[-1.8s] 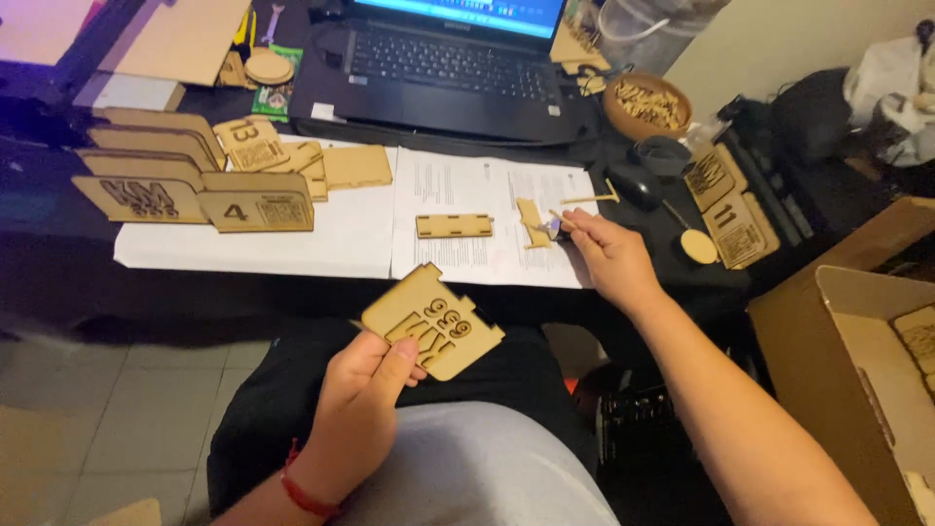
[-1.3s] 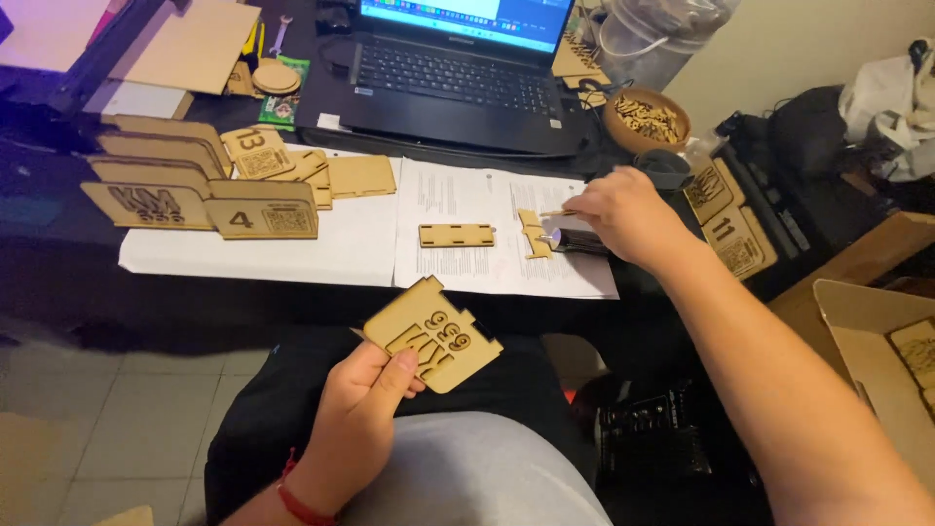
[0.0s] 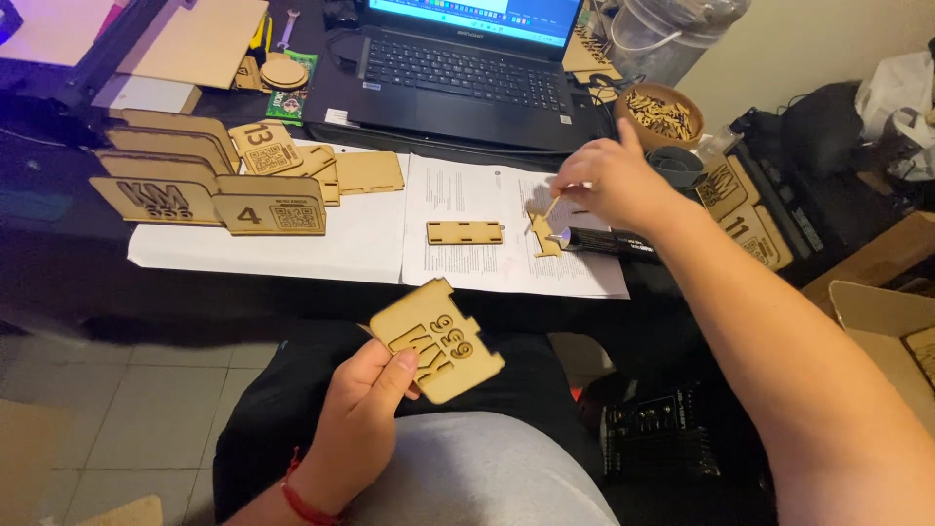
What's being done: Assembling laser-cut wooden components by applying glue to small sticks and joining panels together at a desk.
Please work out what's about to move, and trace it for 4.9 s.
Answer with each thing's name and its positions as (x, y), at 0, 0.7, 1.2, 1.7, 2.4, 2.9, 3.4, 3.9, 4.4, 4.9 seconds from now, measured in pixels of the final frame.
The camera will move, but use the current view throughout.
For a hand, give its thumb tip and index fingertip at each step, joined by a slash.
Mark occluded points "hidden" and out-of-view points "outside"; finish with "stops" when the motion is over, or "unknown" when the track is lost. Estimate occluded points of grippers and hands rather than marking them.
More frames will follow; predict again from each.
wooden panel marked KM 656: (437, 340) (459, 348) (461, 353) (465, 357) (469, 369) stops
thin wooden glue applicator stick: (552, 206) (543, 302) (530, 298) (528, 308) (530, 321) (545, 319) (544, 309) (543, 326) (549, 316) (532, 374)
left hand: (409, 357)/(427, 376) (424, 343)/(418, 380) (429, 346)/(419, 384) (432, 348)/(424, 387) (435, 353)/(463, 368) (434, 358)/(450, 380) (437, 362)/(438, 396) (438, 361)/(430, 401) (438, 363)/(430, 403) (438, 361)/(444, 395)
right hand: (561, 197)/(556, 200) (580, 298)/(557, 291) (567, 303)/(548, 289) (570, 317)/(548, 295) (547, 323)/(530, 320) (567, 327)/(547, 321) (588, 317)/(568, 300) (588, 326)/(571, 315) (595, 324)/(576, 307) (573, 379)/(555, 362)

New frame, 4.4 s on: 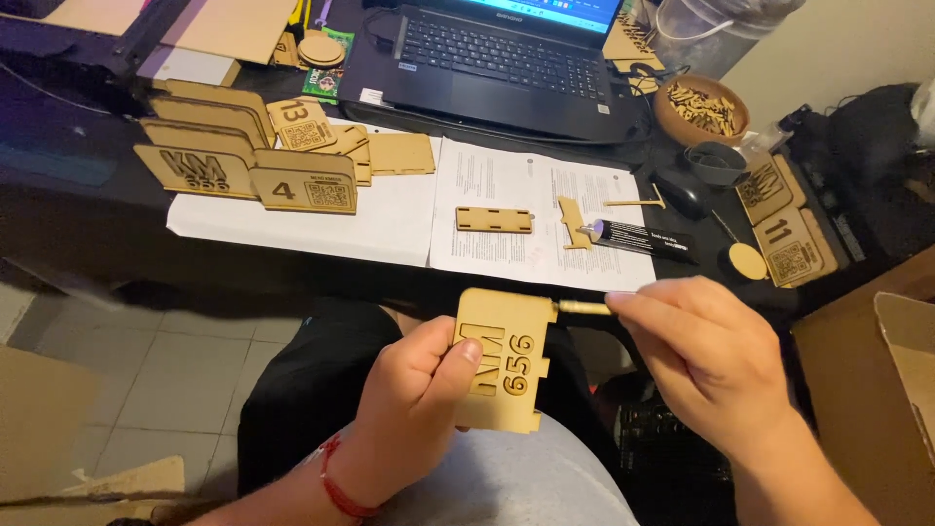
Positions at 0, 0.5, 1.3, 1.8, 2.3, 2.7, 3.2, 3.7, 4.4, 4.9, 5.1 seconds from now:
thin wooden glue applicator stick: (584, 307) (563, 364) (566, 368) (569, 364) (570, 378) (576, 368) (555, 371) (562, 370) (569, 367) (573, 385) (580, 369)
left hand: (467, 346)/(457, 385) (467, 345)/(471, 379) (471, 344)/(474, 379) (473, 344)/(478, 378) (473, 343)/(480, 377) (473, 343)/(481, 375) (475, 347)/(487, 378) (474, 346)/(490, 375) (469, 346)/(479, 381) (473, 350)/(477, 385) (475, 346)/(498, 370)
right hand: (632, 318)/(614, 299) (605, 372)/(588, 353) (597, 380)/(577, 372) (601, 377)/(583, 371) (604, 384)/(590, 382) (613, 373)/(595, 369) (591, 374)/(568, 362) (592, 376)/(579, 361) (607, 384)/(588, 367) (603, 392)/(590, 390) (611, 376)/(592, 382)

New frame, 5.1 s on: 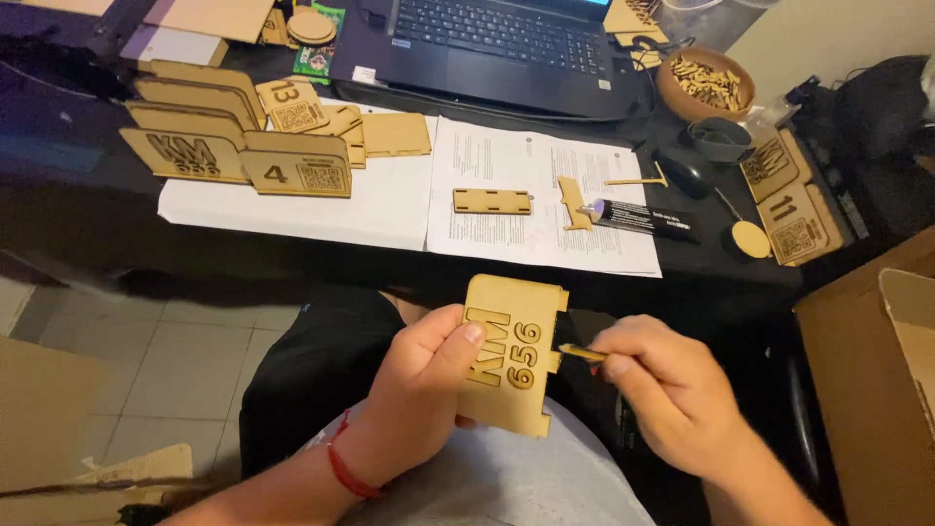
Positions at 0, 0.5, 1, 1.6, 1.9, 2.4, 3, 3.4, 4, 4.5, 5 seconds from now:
wooden panel marked KM 656: (510, 354) (507, 338) (476, 323) (468, 329) (470, 330) (468, 332) (468, 333) (477, 316) stops
thin wooden glue applicator stick: (583, 352) (582, 378) (620, 164) (615, 172) (595, 186) (587, 194) (626, 149) (579, 315) (546, 355) (548, 359) (551, 372)
left hand: (476, 331)/(500, 354) (473, 317)/(498, 336) (445, 313)/(474, 326) (438, 317)/(461, 340) (439, 320)/(467, 336) (439, 319)/(466, 341) (439, 321)/(466, 336) (448, 304)/(469, 330) (452, 299)/(451, 338) stops
right hand: (615, 359)/(595, 366) (596, 378)/(573, 380) (635, 180)/(621, 187) (637, 178)/(626, 176) (627, 167)/(609, 175) (616, 163)/(591, 181) (650, 147)/(640, 162) (608, 327)/(592, 315) (579, 364)/(564, 342) (585, 368)/(570, 341) (586, 385)/(567, 355)

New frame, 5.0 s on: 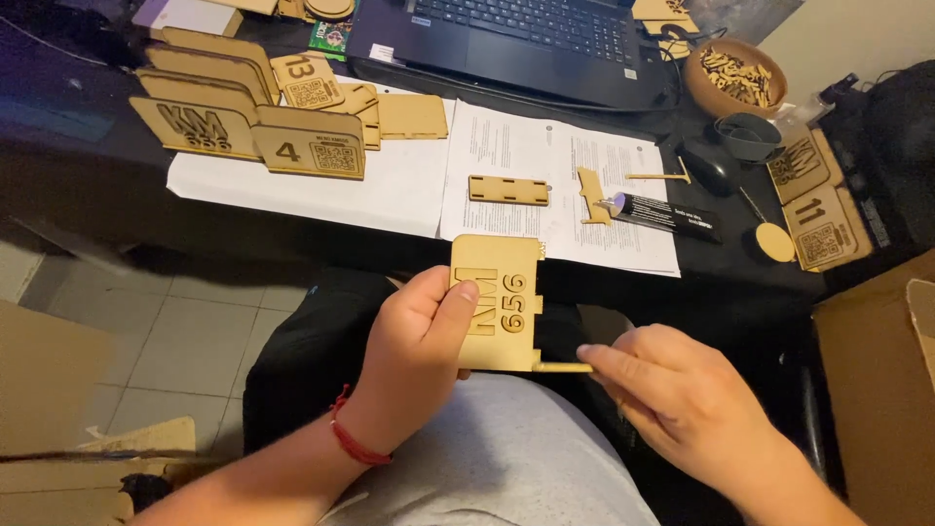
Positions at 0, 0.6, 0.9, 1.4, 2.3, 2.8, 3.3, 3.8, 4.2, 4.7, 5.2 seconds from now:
wooden panel marked KM 656: (495, 302) (517, 277) (494, 283) (515, 294) (513, 307) (509, 320) (506, 323) (502, 314) (515, 316) (515, 330) (526, 327)
thin wooden glue applicator stick: (564, 367) (557, 333) (608, 335) (594, 371) (568, 337) (571, 355) (560, 360) (620, 351) (548, 384) (561, 408) (573, 358)
left hand: (468, 288)/(468, 329) (488, 262)/(511, 306) (443, 279)/(443, 299) (464, 298)/(439, 319) (483, 275)/(512, 329) (485, 277)/(513, 314) (484, 281)/(505, 317) (477, 280)/(509, 301) (532, 379)/(508, 283) (492, 286)/(525, 313) (500, 286)/(521, 326)
right hand: (600, 382)/(582, 350) (552, 367)/(539, 358) (641, 367)/(611, 355) (639, 395)/(615, 386) (601, 363)/(586, 334) (610, 387)/(584, 361) (591, 396)/(571, 361) (653, 377)/(632, 351) (577, 414)/(568, 382) (611, 414)/(577, 439) (608, 376)/(585, 379)

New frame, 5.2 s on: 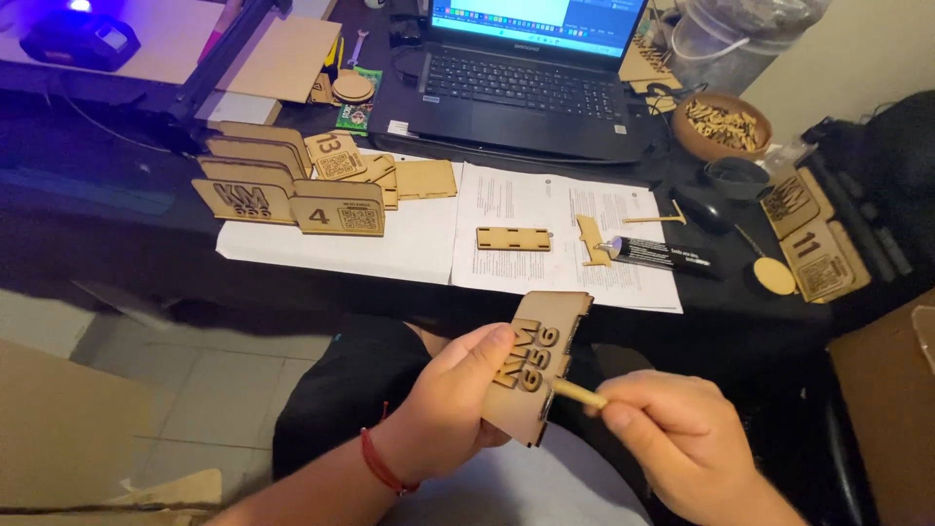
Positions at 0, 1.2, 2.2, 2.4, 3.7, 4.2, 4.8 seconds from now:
wooden panel marked KM 656: (535, 365) (542, 385) (540, 398) (541, 396) (485, 361) (484, 369) (486, 371)
thin wooden glue applicator stick: (579, 393) (607, 360) (602, 371) (604, 374) (624, 228) (612, 226) (616, 229)
left hand: (509, 328)/(530, 364) (517, 343)/(546, 372) (517, 354)/(548, 378) (517, 353)/(548, 385) (498, 414)/(467, 331) (496, 421)/(472, 339) (495, 428)/(466, 338)
right hand: (611, 409)/(591, 412) (616, 375)/(621, 361) (625, 386)/(600, 396) (630, 395)/(603, 406) (658, 210)/(641, 219) (646, 206)/(613, 213) (644, 208)/(630, 221)

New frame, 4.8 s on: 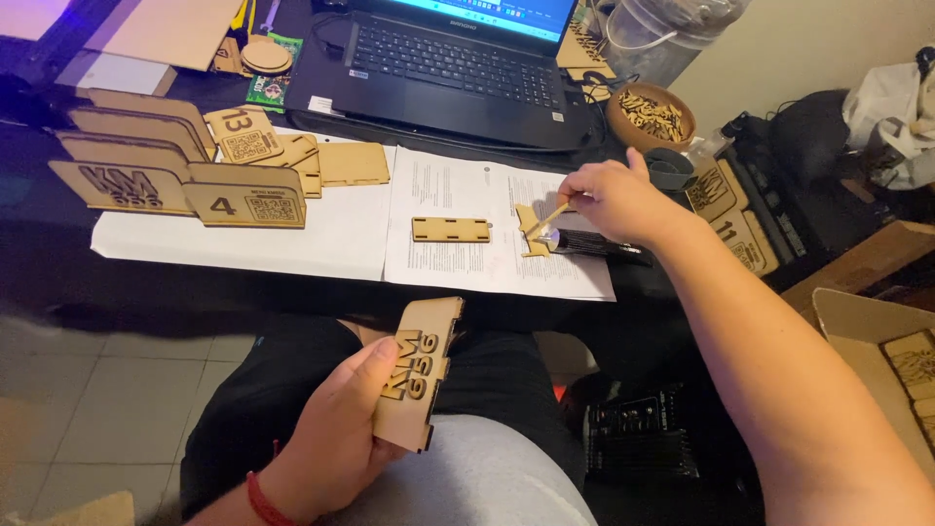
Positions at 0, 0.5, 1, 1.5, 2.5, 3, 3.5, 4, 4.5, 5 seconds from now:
wooden panel marked KM 656: (416, 374) (416, 375) (414, 379) (415, 385) (415, 388) stops
thin wooden glue applicator stick: (549, 219) (572, 203) (571, 212) (574, 211) (568, 220) (559, 219) (581, 189) (629, 119) (559, 222) (555, 231)
left hand: (427, 435)/(394, 339) (394, 343)/(426, 363) (391, 346)/(429, 360) (387, 348)/(428, 382) (393, 354)/(423, 372) (388, 355)/(424, 365) (388, 356)/(422, 378) (388, 355)/(425, 368) (388, 358)/(421, 370) (390, 359)/(417, 377)
right hand: (575, 199)/(563, 211) (588, 196)/(579, 213) (596, 210)/(589, 225) (587, 227)/(591, 237) (580, 227)/(578, 254) (572, 229)/(573, 240) (599, 199)/(598, 213) (653, 136)/(641, 141) (571, 230)/(586, 249) (573, 237)/(568, 257)

